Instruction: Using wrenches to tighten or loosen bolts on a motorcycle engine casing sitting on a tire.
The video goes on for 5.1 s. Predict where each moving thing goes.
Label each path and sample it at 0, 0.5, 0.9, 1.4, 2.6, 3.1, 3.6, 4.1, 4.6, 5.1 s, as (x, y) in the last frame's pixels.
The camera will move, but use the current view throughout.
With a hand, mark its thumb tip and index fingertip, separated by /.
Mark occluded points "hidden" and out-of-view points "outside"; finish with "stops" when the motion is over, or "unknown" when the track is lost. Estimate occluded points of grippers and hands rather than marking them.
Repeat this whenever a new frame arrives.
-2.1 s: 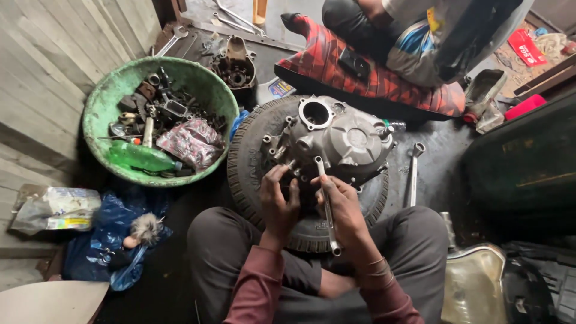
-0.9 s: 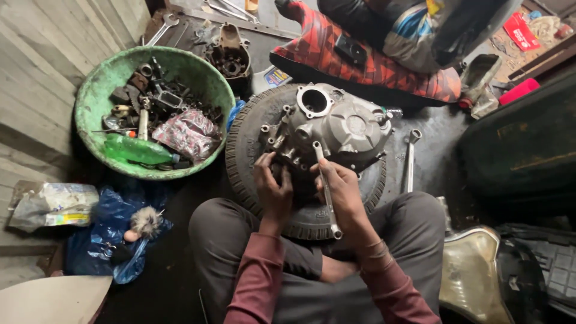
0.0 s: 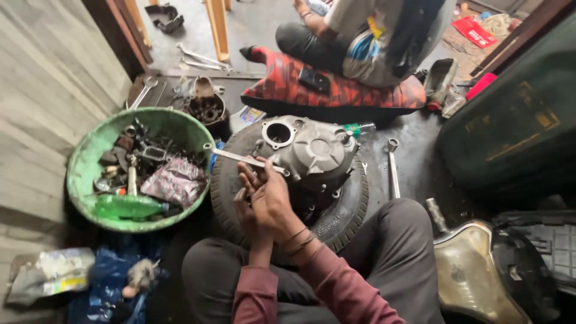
silver double-ended ring wrench: (247, 160) (293, 220) (300, 213) (276, 217) (246, 184) (272, 212) (257, 211) (281, 217) (274, 214) (239, 193)
left hand: (265, 194)/(247, 186) (253, 198)/(241, 187) (256, 200)/(243, 190) (259, 202)/(242, 191) (263, 200)/(244, 191) (256, 200)/(241, 191) (270, 197)/(255, 186) (273, 202)/(269, 186) (277, 203)/(268, 186) (273, 202)/(262, 185)
right hand: (269, 164)/(258, 161) (287, 193)/(279, 205) (289, 189)/(281, 203) (277, 186)/(267, 198) (268, 178)/(257, 180) (282, 179)/(271, 183) (275, 184)/(265, 193) (282, 185)/(272, 191) (279, 183)/(270, 195) (260, 161)/(248, 163)

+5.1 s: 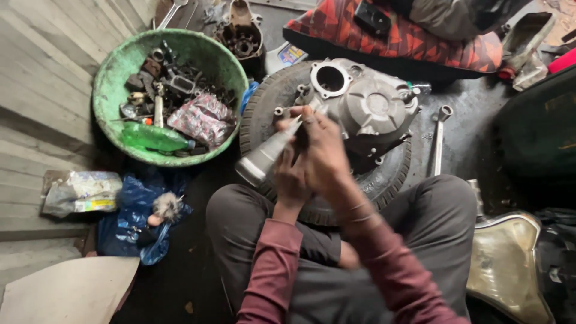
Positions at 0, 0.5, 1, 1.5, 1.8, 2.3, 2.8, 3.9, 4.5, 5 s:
silver double-ended ring wrench: (282, 141) (302, 123) (295, 121) (296, 123) (275, 108) (268, 88) (288, 125) (295, 134) (298, 130) (262, 68)
left hand: (312, 158)/(305, 137) (305, 150)/(299, 137) (302, 153)/(297, 139) (293, 153)/(290, 138) (289, 148)/(286, 137) (288, 145)/(285, 136) (289, 145)/(284, 136) (292, 144)/(287, 139) (290, 147)/(287, 141) (289, 148)/(284, 139)
right hand: (314, 109)/(297, 108) (305, 101)/(296, 101) (303, 98)/(294, 94) (301, 100)/(292, 98) (293, 92)/(276, 94) (286, 71)/(273, 71) (297, 103)/(287, 107) (301, 109)/(288, 115) (306, 104)/(291, 108) (283, 67)/(266, 65)

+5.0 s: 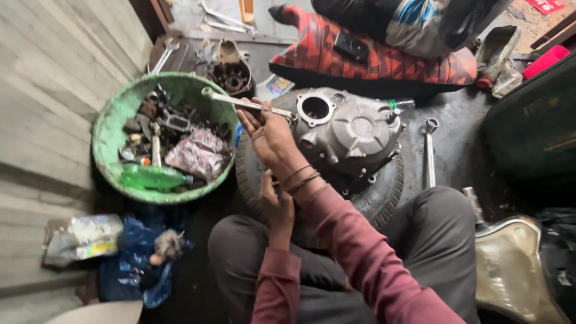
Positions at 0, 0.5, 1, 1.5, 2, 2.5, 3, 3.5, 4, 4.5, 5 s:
silver double-ended ring wrench: (249, 104) (245, 117) (290, 162) (292, 163) (262, 161) (269, 89) (285, 73) (275, 78) (213, 161) (300, 163) (306, 165)
left hand: (283, 177)/(278, 169) (286, 176)/(280, 173) (286, 176)/(282, 168) (285, 177)/(283, 173) (282, 187)/(281, 182) (279, 180)/(274, 173) (275, 174)/(273, 169) (280, 177)/(273, 173) (279, 187)/(275, 184) (282, 180)/(279, 176) (281, 178)/(279, 175)
right hand: (269, 102)/(253, 102) (256, 108)/(246, 109) (293, 142)/(282, 150) (293, 141)/(282, 149) (243, 139)/(235, 146) (267, 54)/(249, 46) (293, 45)/(280, 39) (281, 49)/(261, 36) (183, 178)/(182, 178) (302, 162)/(289, 171) (307, 161)/(293, 173)

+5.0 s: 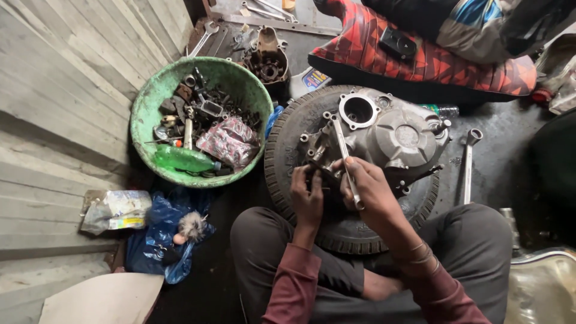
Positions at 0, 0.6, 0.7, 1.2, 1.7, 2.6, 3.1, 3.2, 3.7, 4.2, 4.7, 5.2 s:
silver double-ended ring wrench: (347, 162) (287, 120) (286, 101) (333, 135) (343, 161) (346, 164) (277, 106) (280, 91) (329, 74) (326, 55) (305, 179) (356, 163)
left hand: (317, 172)/(315, 169) (324, 176)/(311, 165) (328, 178)/(315, 164) (332, 175)/(310, 154) (343, 182)/(331, 158) (344, 183)/(324, 157) (323, 182)/(310, 160) (320, 182)/(306, 161) (327, 177)/(306, 148) (328, 178)/(311, 150) (337, 188)/(314, 159) (344, 190)/(314, 154)
right hand: (349, 159)/(333, 169) (282, 118)/(265, 117) (277, 93)/(260, 88) (328, 144)/(316, 150) (347, 162)/(338, 177) (349, 165)/(336, 176) (262, 91)/(233, 95) (268, 69)/(238, 68) (333, 30)/(320, 27) (331, 19)/(314, 4) (306, 200)/(310, 202) (370, 171)/(352, 187)

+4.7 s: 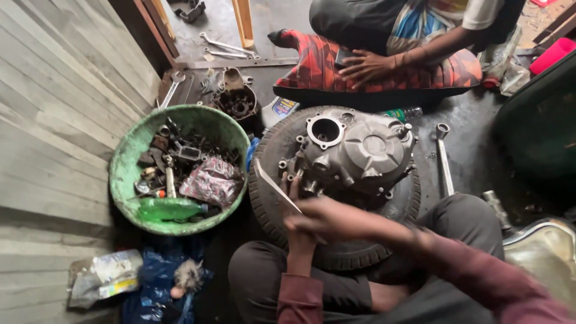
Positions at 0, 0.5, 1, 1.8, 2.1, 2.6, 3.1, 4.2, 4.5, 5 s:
silver double-ended ring wrench: (288, 201) (329, 178) (314, 183) (280, 173) (264, 148) (426, 245) (453, 172) (447, 147) (463, 132) (441, 122)
left hand: (321, 203)/(295, 181) (327, 204)/(293, 177) (315, 200)/(295, 177) (307, 197)/(288, 177) (311, 196)/(283, 173) (323, 203)/(280, 177) (373, 174)/(340, 142) (412, 155)/(404, 122) (411, 150)/(402, 120) (409, 152)/(400, 122)
right hand: (291, 220)/(296, 221) (342, 183)/(330, 200) (319, 180)/(309, 191) (252, 162)/(242, 185) (234, 133)/(218, 154) (421, 257)/(419, 260) (459, 171)/(455, 180) (446, 145)/(445, 143) (463, 131)/(455, 131) (442, 119)/(437, 118)

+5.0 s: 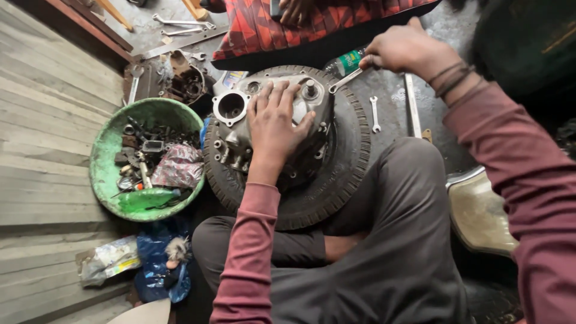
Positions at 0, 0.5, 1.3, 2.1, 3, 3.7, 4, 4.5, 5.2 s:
silver double-ended ring wrench: (371, 65) (359, 119) (381, 81) (357, 116) (354, 126) (368, 74) (371, 54) (341, 48) (370, 118)
right hand: (369, 62)/(368, 61) (355, 111)/(357, 117) (350, 84)/(356, 87) (336, 86)/(335, 100) (332, 98)/(339, 110) (343, 71)/(344, 80) (335, 90)/(338, 84) (336, 88)/(332, 83) (336, 91)/(340, 105)

